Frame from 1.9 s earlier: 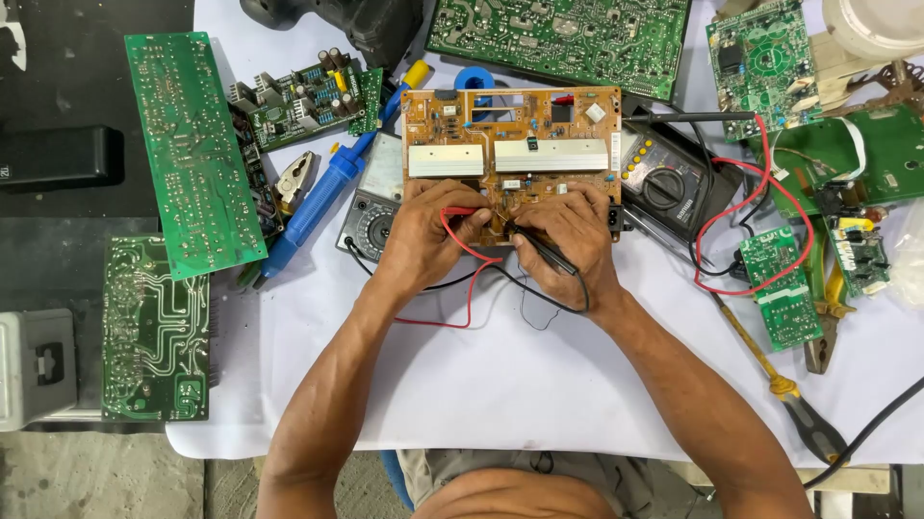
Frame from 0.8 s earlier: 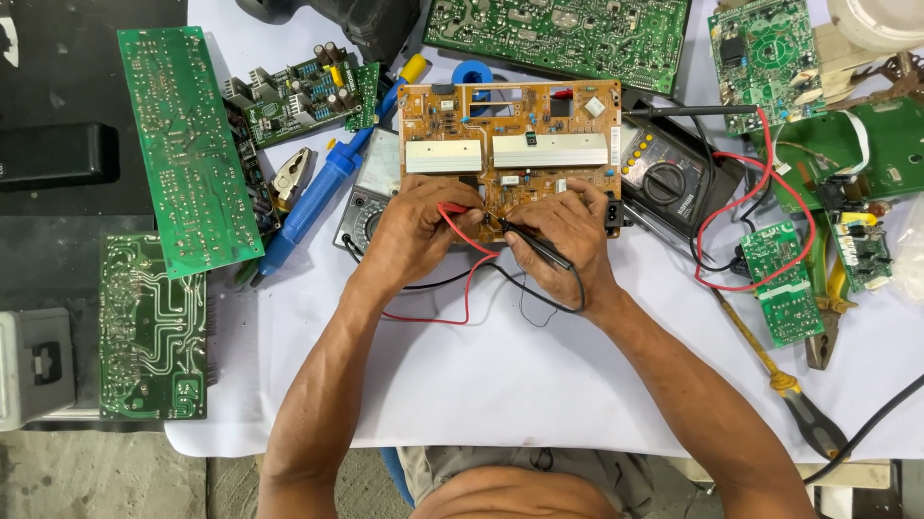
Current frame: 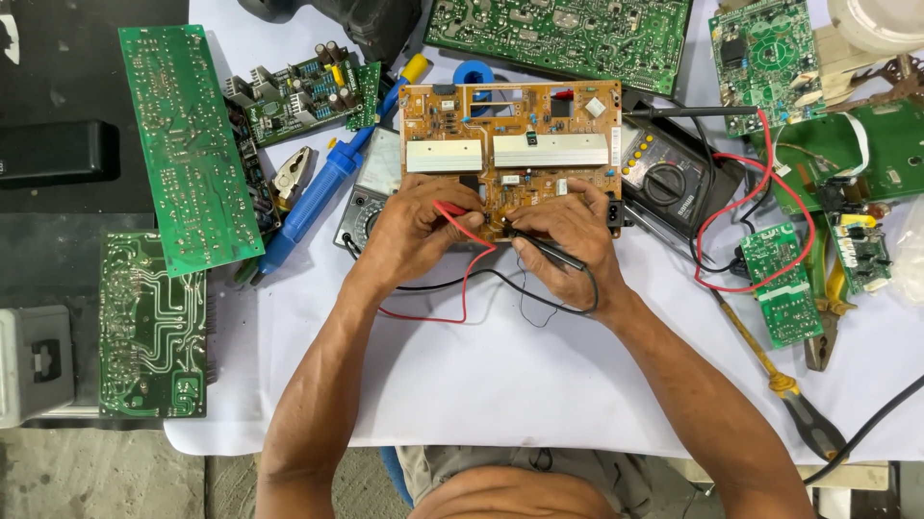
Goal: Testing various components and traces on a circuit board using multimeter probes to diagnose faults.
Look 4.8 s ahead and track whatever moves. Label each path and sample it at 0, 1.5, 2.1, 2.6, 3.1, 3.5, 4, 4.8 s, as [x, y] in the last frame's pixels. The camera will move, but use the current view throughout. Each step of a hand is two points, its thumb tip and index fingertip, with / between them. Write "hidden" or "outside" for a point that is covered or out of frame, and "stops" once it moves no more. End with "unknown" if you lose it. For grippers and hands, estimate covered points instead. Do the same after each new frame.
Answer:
orange circuit board with heatsinks: [510, 161] [524, 169] [580, 189] stops
red multimeter probe: [453, 209] [412, 185] [459, 207] [492, 198] [490, 199] [485, 194] stops
black multimeter probe: [549, 251] [608, 225] [642, 234] [550, 200] [551, 204] [551, 199] [549, 202] [549, 207]
left hand: [485, 219]/[481, 217] [436, 174]/[412, 153] [483, 204]/[480, 201] [504, 192]/[503, 181] [505, 190]/[506, 180] [499, 185]/[501, 176] stops
right hand: [513, 239]/[515, 232] [575, 207]/[580, 192] [610, 203]/[625, 196] [523, 183]/[529, 174] [523, 186]/[526, 181] stops

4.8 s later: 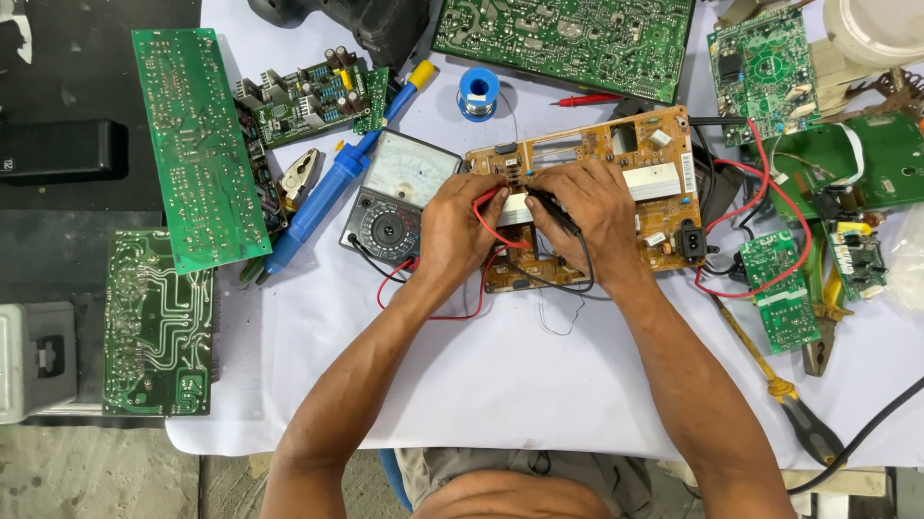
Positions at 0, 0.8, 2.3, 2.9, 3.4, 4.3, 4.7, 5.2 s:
red multimeter probe: [488, 196] [486, 192] [484, 193] [487, 193] [477, 184] stops
left hand: [506, 190]/[506, 181] [503, 186]/[503, 175] [503, 183]/[506, 174] [507, 184]/[505, 172] [495, 176]/[496, 166] [495, 181]/[498, 173] stops
right hand: [528, 195]/[532, 187] [529, 196]/[533, 186] [528, 193]/[533, 186] [525, 194]/[526, 180] [523, 199]/[524, 185] [516, 208]/[518, 196] stops

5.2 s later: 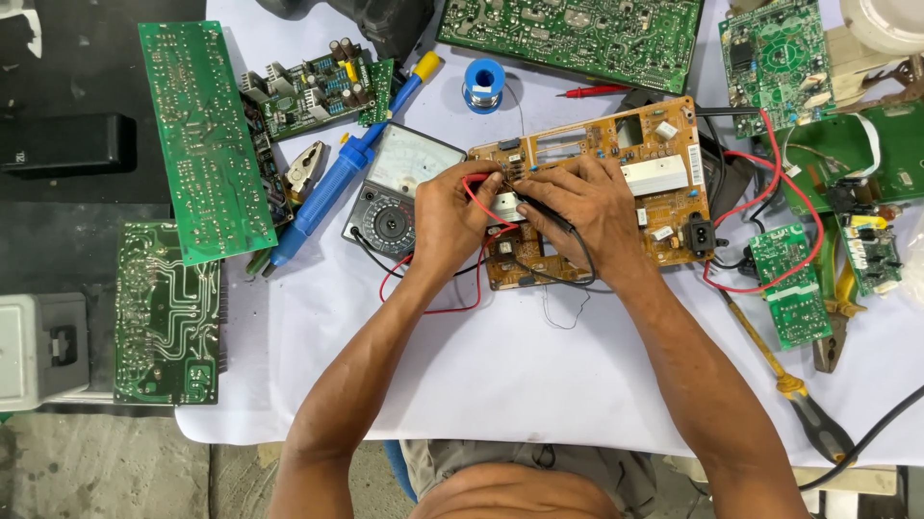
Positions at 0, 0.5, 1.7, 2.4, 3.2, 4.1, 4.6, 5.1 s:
red multimeter probe: [479, 179] [470, 177] [468, 157] [464, 156] [465, 156] [471, 159] [475, 160] [553, 180]
black multimeter probe: [547, 212] [562, 218] [548, 204] [552, 199] [547, 207] [548, 211] [543, 214] [683, 182]
left hand: [497, 175]/[501, 167] [493, 175]/[495, 169] [496, 160]/[489, 167] [494, 163]/[490, 163] [494, 163]/[492, 162] [497, 166]/[493, 165] [500, 165]/[494, 163] [586, 184]/[589, 167]
right hand: [516, 202]/[518, 189] [529, 210]/[530, 200] [515, 193]/[513, 186] [513, 192]/[514, 188] [509, 197]/[509, 193] [507, 202]/[511, 196] [509, 204]/[511, 196] [653, 161]/[667, 148]

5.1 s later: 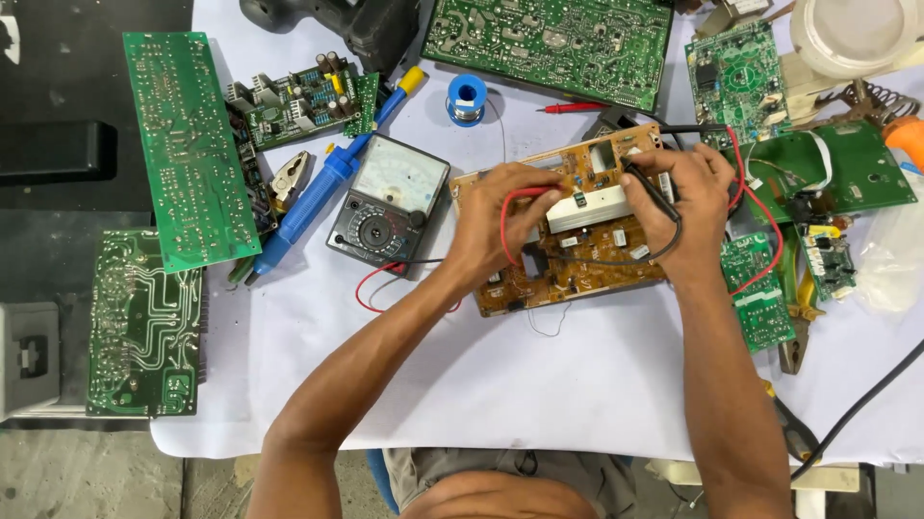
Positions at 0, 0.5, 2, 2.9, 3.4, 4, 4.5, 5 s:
red multimeter probe: [531, 192] [571, 173] [574, 180] [572, 177] [571, 174] [560, 168] stops
left hand: [562, 195]/[564, 180] [598, 179]/[601, 169] [599, 181]/[604, 172] [597, 181]/[603, 171] [597, 178]/[602, 168] [585, 168]/[587, 161] stops
right hand: [625, 173]/[638, 161] [635, 182]/[636, 182] [628, 186]/[637, 183] [621, 188]/[632, 183] [621, 190]/[636, 190] [613, 191]/[624, 183] [612, 189]/[619, 181] [609, 191]/[614, 182]

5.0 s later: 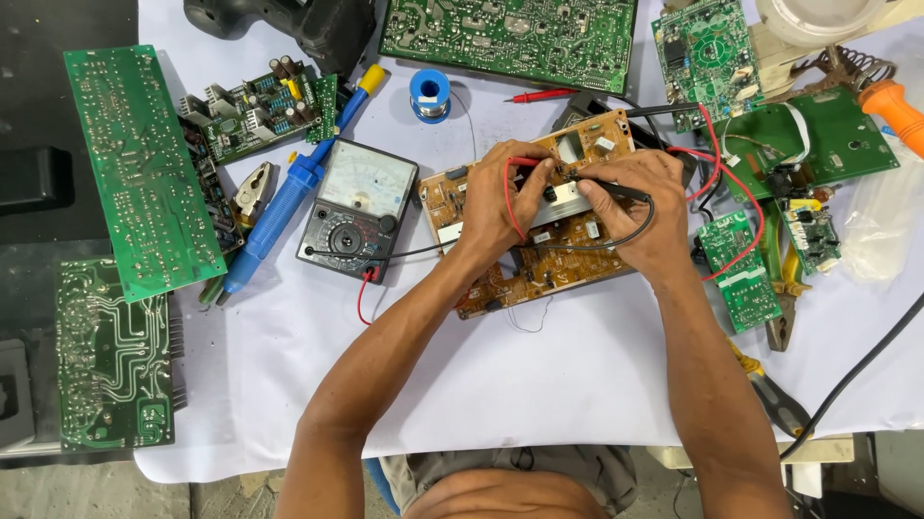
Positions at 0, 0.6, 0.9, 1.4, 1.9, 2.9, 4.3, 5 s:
red multimeter probe: [525, 161] [528, 163] [529, 163] [541, 168] [537, 165] [546, 172] [546, 171] [529, 162]
black multimeter probe: [618, 189] [622, 187] [621, 189] [633, 192] stops
left hand: [549, 162]/[552, 157] [553, 161]/[554, 154] [554, 162]/[555, 155] [564, 169]/[567, 160] [564, 166]/[567, 157] [571, 170]/[575, 162] [566, 170]/[571, 163] [550, 158]/[555, 151]
right hand: [578, 181]/[583, 171] [580, 178]/[590, 170] [580, 179]/[585, 168] [599, 174]/[601, 174] [603, 173]/[603, 171] [599, 171]/[600, 171] [598, 171]/[599, 173] [592, 171]/[593, 166]

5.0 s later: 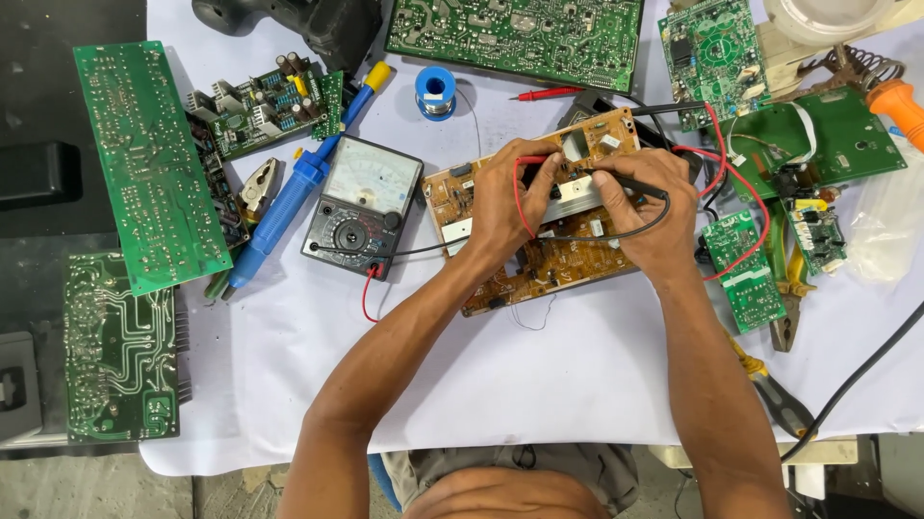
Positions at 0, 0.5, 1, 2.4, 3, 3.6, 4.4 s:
red multimeter probe: [533, 160] [534, 160] [532, 157] [542, 167] [545, 167] [551, 168] [552, 250]
black multimeter probe: [637, 185] [629, 184] [625, 188] [643, 187] [643, 186] [643, 183] [641, 252]
left hand: [555, 156]/[559, 149] [559, 158]/[562, 151] [553, 152]/[558, 148] [566, 167]/[570, 157] [569, 167]/[573, 156] [576, 168]/[580, 162] [578, 243]/[581, 231]
right hand: [596, 169]/[598, 165] [592, 169]/[596, 167] [585, 174]/[588, 166] [607, 168]/[607, 170] [607, 168]/[605, 172] [608, 165]/[603, 170] [602, 234]/[619, 232]

